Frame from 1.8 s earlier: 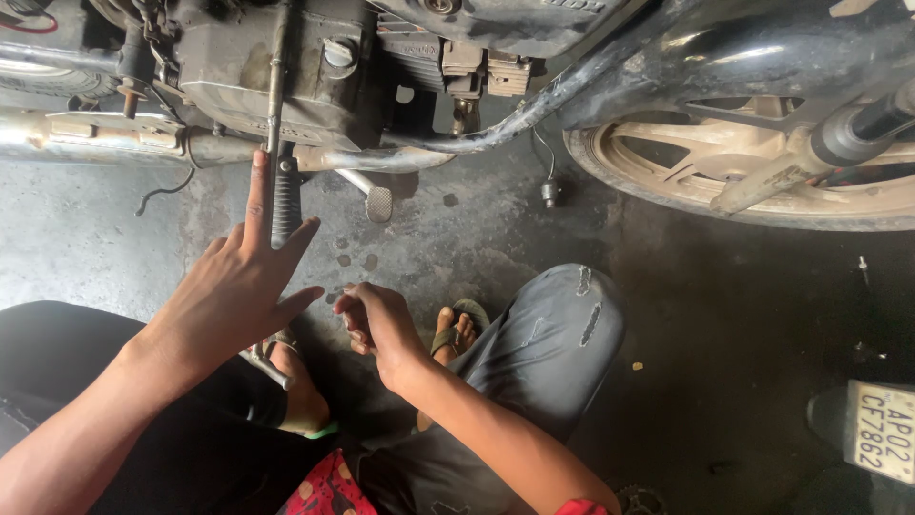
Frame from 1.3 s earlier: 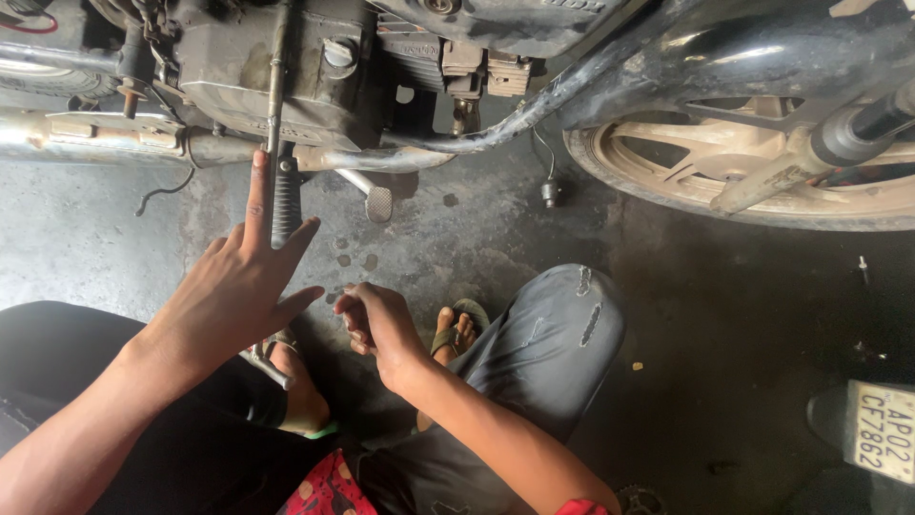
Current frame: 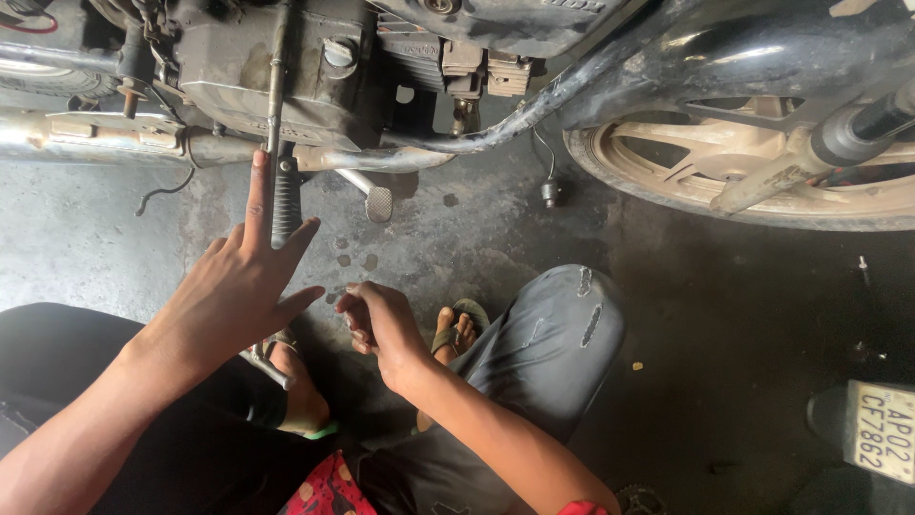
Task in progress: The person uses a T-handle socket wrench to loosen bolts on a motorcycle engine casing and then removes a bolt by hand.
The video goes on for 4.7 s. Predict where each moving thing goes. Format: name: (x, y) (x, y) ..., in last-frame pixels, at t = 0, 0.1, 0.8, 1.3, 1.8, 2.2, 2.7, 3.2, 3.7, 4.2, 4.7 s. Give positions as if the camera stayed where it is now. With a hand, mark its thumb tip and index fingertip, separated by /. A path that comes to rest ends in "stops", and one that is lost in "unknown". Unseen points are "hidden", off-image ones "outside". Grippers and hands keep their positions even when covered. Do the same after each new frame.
left hand: (319, 292)/(317, 212) (320, 293)/(317, 213) (286, 226)/(262, 172) (262, 221)/(303, 236) (275, 233)/(303, 245) (264, 234)/(299, 250) (259, 249)/(300, 265) (265, 254)/(298, 265) (262, 242)/(315, 273) (266, 249)/(313, 276) (265, 220)/(322, 254)
right hand: (354, 289)/(347, 312) (352, 290)/(345, 313) (346, 292)/(339, 315) (340, 300)/(334, 324) (322, 318)/(316, 338) (344, 304)/(335, 326) (286, 383)/(285, 375) (259, 405)/(253, 370) (244, 489)/(220, 448) (265, 418)/(282, 346) (260, 420)/(282, 325)

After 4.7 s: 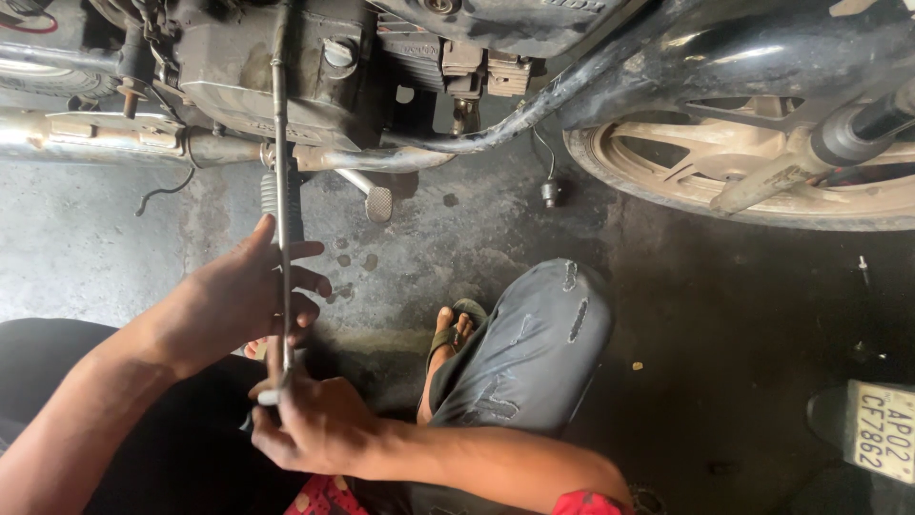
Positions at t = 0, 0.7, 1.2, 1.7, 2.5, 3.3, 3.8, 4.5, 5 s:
left hand: (266, 222)/(323, 256) (257, 224)/(315, 243) (292, 255)/(325, 250) (300, 272)/(326, 257) (310, 267)/(339, 265) (277, 285)/(307, 254) (258, 272)/(312, 255) (266, 258)/(311, 243) (272, 252)/(313, 236)
right hand: (261, 421)/(283, 326) (290, 433)/(273, 371) (292, 433)/(272, 366) (287, 412)/(305, 323) (289, 415)/(314, 320) (284, 435)/(290, 363) (260, 511)/(301, 495) (276, 513)/(325, 474) outside/(330, 496)

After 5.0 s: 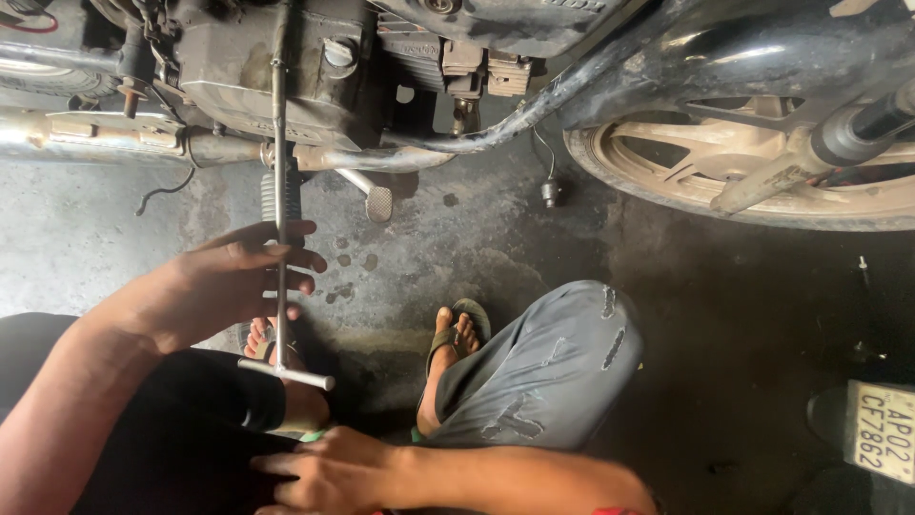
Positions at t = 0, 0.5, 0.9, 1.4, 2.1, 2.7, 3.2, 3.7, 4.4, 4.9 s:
T-handle socket wrench: (280, 229) (278, 228) (276, 228) (276, 222) (263, 225) stops
left hand: (272, 251)/(313, 235) (268, 252)/(314, 233) (273, 249)/(314, 231) (245, 230)/(300, 216) (225, 232)/(281, 211) (197, 248)/(267, 220) (156, 250)/(238, 211) (156, 238)/(233, 210) (226, 272)/(235, 256) (257, 269)/(258, 239)
right hand: outside/(330, 495) outside (308, 437)/(309, 412) (293, 502)/(315, 481) (346, 454)/(341, 441) (347, 464)/(341, 433) (346, 460)/(340, 432) (346, 446)/(340, 431) (283, 449)/(244, 391) (273, 432)/(274, 352)

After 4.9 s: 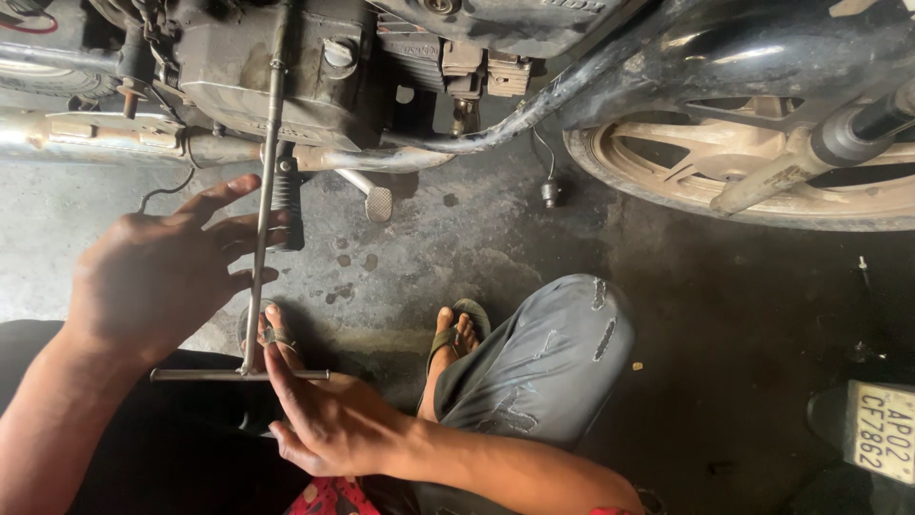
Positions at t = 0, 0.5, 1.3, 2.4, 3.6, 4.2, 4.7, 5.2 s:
T-handle socket wrench: (263, 226) (262, 223) (264, 211) (269, 218) (263, 199) (264, 193) (273, 202) (280, 207)
left hand: (257, 269)/(258, 239) (241, 242)/(264, 194) (344, 291)/(270, 196) (307, 216)/(307, 195) (291, 194)/(321, 204) (294, 193)/(323, 196) (299, 202)/(330, 203) (309, 198)/(332, 203)
right hand: (273, 432)/(275, 351) (284, 407)/(268, 343) (277, 418)/(263, 363) (277, 412)/(250, 335) (267, 413)/(237, 333) (287, 397)/(248, 342) (287, 405)/(249, 341) (294, 398)/(256, 338)

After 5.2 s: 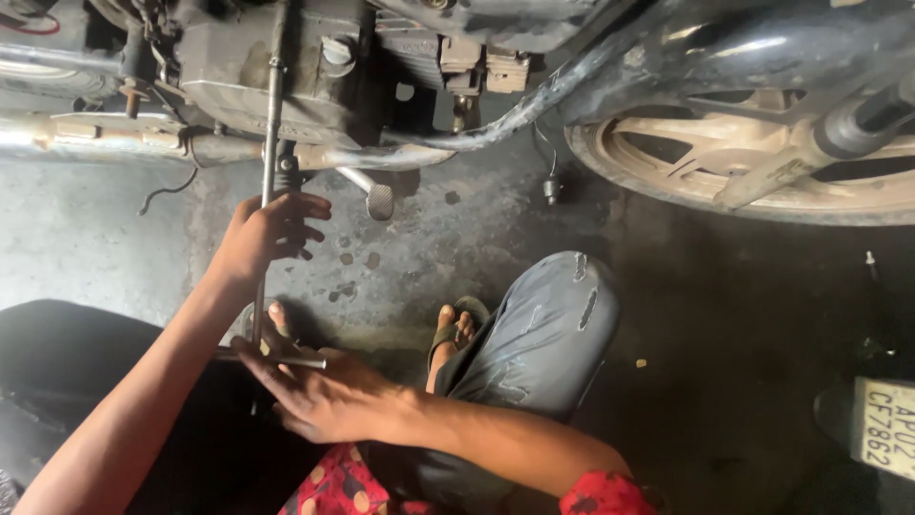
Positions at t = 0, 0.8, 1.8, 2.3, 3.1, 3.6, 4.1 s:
T-handle socket wrench: (266, 212) (254, 221) (291, 205) (273, 213) stops
left hand: (295, 202)/(319, 207) (279, 211)/(308, 219) (306, 217)/(311, 210) (290, 201)/(299, 228) (283, 210)/(295, 259) (287, 209)/(296, 256) (291, 205)/(297, 252)
right hand: (282, 406)/(241, 346) (282, 399)/(228, 350) (315, 342)/(298, 286) (279, 377)/(273, 326) (271, 411)/(243, 380) (270, 405)/(247, 373) (275, 395)/(255, 363)

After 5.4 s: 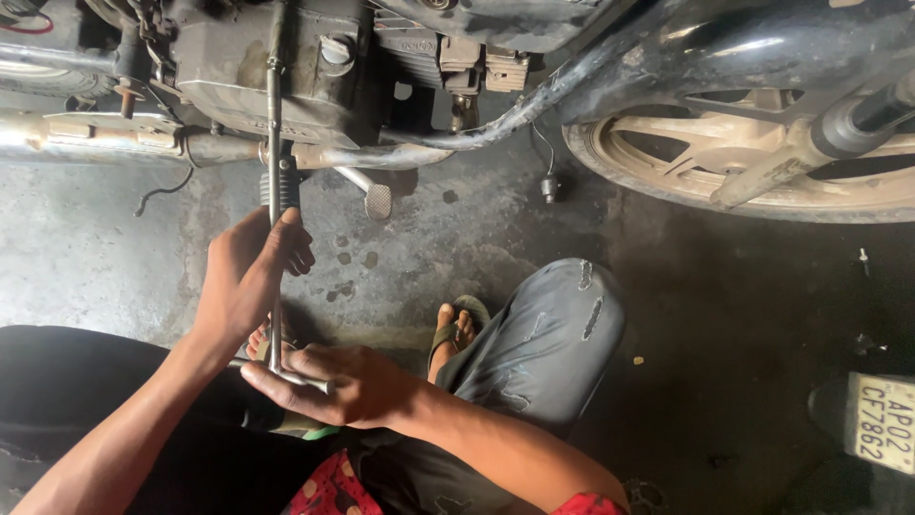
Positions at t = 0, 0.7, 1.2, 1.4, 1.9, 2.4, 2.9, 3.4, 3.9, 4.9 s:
T-handle socket wrench: (274, 220) (276, 217) (292, 214) (296, 214) (301, 218) (301, 221) (298, 231) (284, 223) (288, 222) (301, 222)
left hand: (291, 215)/(303, 243) (277, 218)/(300, 252) (296, 201)/(303, 240) (302, 199)/(310, 239) (310, 205)/(315, 235) (313, 225)/(330, 248) (325, 229)/(315, 269) (322, 230)/(309, 240) (281, 230)/(314, 238) (335, 267)/(337, 283)
right hand: (274, 386)/(247, 374) (287, 382)/(261, 379) (289, 360)/(252, 372) (269, 401)/(232, 373) (318, 378)/(311, 373) (314, 389)/(322, 381) (303, 391)/(298, 390) (280, 393)/(262, 399) (295, 381)/(269, 387) (218, 471)/(245, 444)

